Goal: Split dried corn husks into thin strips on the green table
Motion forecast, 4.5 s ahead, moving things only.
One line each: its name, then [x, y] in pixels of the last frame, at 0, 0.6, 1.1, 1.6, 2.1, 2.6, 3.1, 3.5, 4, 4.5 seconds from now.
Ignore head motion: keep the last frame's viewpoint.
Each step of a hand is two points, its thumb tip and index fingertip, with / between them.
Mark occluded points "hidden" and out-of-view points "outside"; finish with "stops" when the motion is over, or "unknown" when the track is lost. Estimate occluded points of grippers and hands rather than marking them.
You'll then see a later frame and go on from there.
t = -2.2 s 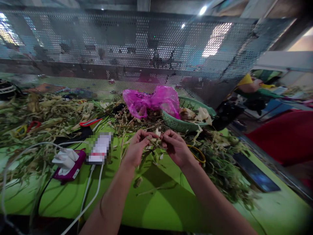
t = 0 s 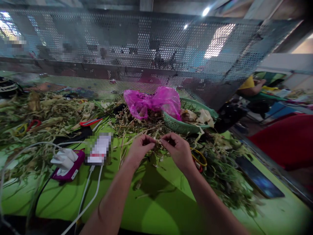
left hand: [156, 145]/[154, 142] [155, 142]/[153, 140] [156, 144]/[155, 140] [156, 143]/[154, 139] [157, 143]/[153, 140] [154, 145]/[153, 140] [147, 145]/[152, 143] [147, 145]/[154, 145] [152, 142]/[153, 140] [157, 144]/[154, 141]
right hand: [162, 140]/[162, 141] [156, 146]/[154, 145] [158, 143]/[156, 140] [159, 141]/[159, 142] [158, 142]/[157, 143] [159, 143]/[158, 142] [165, 140]/[162, 141] [166, 140]/[164, 139] [157, 144]/[157, 142] [159, 142]/[159, 142]

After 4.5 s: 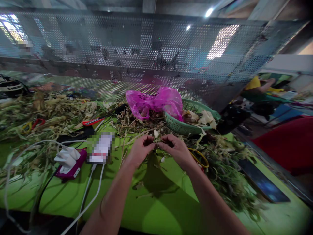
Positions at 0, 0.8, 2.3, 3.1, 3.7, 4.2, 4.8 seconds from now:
left hand: [158, 145]/[155, 141] [156, 141]/[154, 139] [155, 147]/[156, 145] [154, 140]/[155, 143] [154, 142]/[153, 144] [154, 140]/[153, 143] [153, 139]/[151, 141]
right hand: [160, 143]/[160, 142] [157, 143]/[158, 142] [161, 143]/[156, 141] [162, 141]/[162, 141] [160, 144]/[154, 136] [160, 143]/[158, 143] [165, 139]/[164, 139]

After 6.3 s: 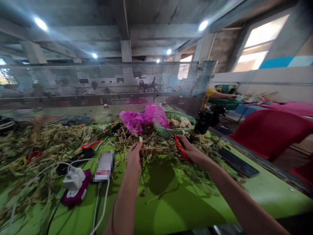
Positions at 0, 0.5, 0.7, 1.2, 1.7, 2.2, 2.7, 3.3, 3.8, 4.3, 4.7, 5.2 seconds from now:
small dried corn husk piece: [141, 141] [137, 140] [135, 140] [135, 140] [135, 139] [140, 141] [136, 139] [141, 141] [143, 142] [144, 142] [144, 142] [160, 149]
red and yellow handled scissors: [178, 144] [165, 146] [164, 151] [164, 150] [162, 152] [161, 151] [161, 151] [160, 151] [160, 151] [160, 151] [166, 146] [168, 142]
left hand: [144, 142]/[142, 144] [139, 141]/[137, 143] [137, 141]/[136, 142] [137, 141]/[136, 142] [137, 141]/[137, 142] [142, 142]/[141, 143] [138, 141]/[138, 142] [143, 144]/[142, 144] [145, 144]/[144, 144] [146, 143]/[145, 145] [146, 144]/[145, 145] [161, 152]/[159, 151]
right hand: [175, 148]/[172, 136] [164, 154]/[157, 142] [165, 160]/[157, 148] [166, 158]/[157, 148] [163, 158]/[156, 152] [161, 157]/[156, 148] [161, 157]/[156, 148] [162, 157]/[157, 149] [163, 157]/[157, 148] [162, 158]/[157, 150] [163, 151]/[160, 143] [163, 152]/[163, 142]

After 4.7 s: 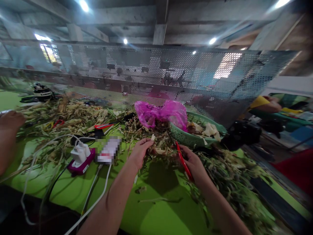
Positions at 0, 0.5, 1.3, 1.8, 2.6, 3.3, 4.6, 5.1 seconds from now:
small dried corn husk piece: [153, 139] [169, 152] [163, 145] [167, 148] [169, 153] [169, 148] hidden hidden
red and yellow handled scissors: [179, 151] [181, 148] [181, 150] [182, 149] [182, 151] [189, 148] hidden hidden
left hand: [155, 142]/[153, 142] [170, 156]/[168, 154] [167, 153]/[165, 146] [171, 157]/[169, 149] [170, 155]/[169, 150] [171, 153]/[166, 151] unknown
right hand: [173, 155]/[172, 145] [173, 157]/[176, 145] [173, 155]/[176, 146] [174, 155]/[178, 146] [173, 156]/[177, 147] [180, 151]/[185, 143] unknown

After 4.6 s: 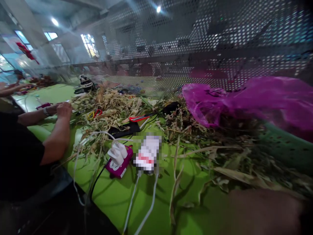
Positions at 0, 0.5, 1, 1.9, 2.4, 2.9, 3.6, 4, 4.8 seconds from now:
small dried corn husk piece: hidden hidden outside outside [266, 187] [250, 167] [241, 168] [239, 167] [238, 166]
red and yellow handled scissors: hidden hidden outside outside outside outside outside [311, 221] outside

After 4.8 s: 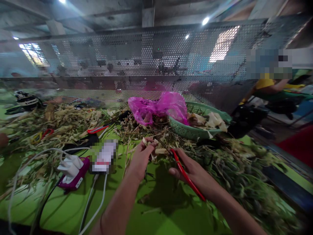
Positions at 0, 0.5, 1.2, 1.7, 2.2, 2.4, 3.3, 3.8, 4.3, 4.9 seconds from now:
small dried corn husk piece: [147, 142] [149, 143] [160, 148] [171, 157] [170, 157] [171, 157] [183, 151] [174, 154] [173, 153] [172, 157]
red and yellow handled scissors: [176, 158] [175, 158] [188, 146] [186, 149] [190, 150] [191, 150] [203, 147] [195, 150] [194, 150] [192, 149]
left hand: [156, 143]/[154, 144] [159, 146]/[158, 146] [167, 152]/[166, 147] [177, 161]/[171, 155] [177, 162]/[171, 156] [175, 158]/[168, 158] [141, 136]/[140, 136] [165, 147]/[167, 147] [171, 152]/[171, 150] [168, 156]/[170, 151]
right hand: [170, 170]/[168, 151] [170, 167]/[169, 163] [178, 155]/[179, 145] [175, 159]/[177, 146] [177, 157]/[181, 147] [177, 156]/[182, 147] [188, 149]/[192, 141] [181, 153]/[185, 144] stops

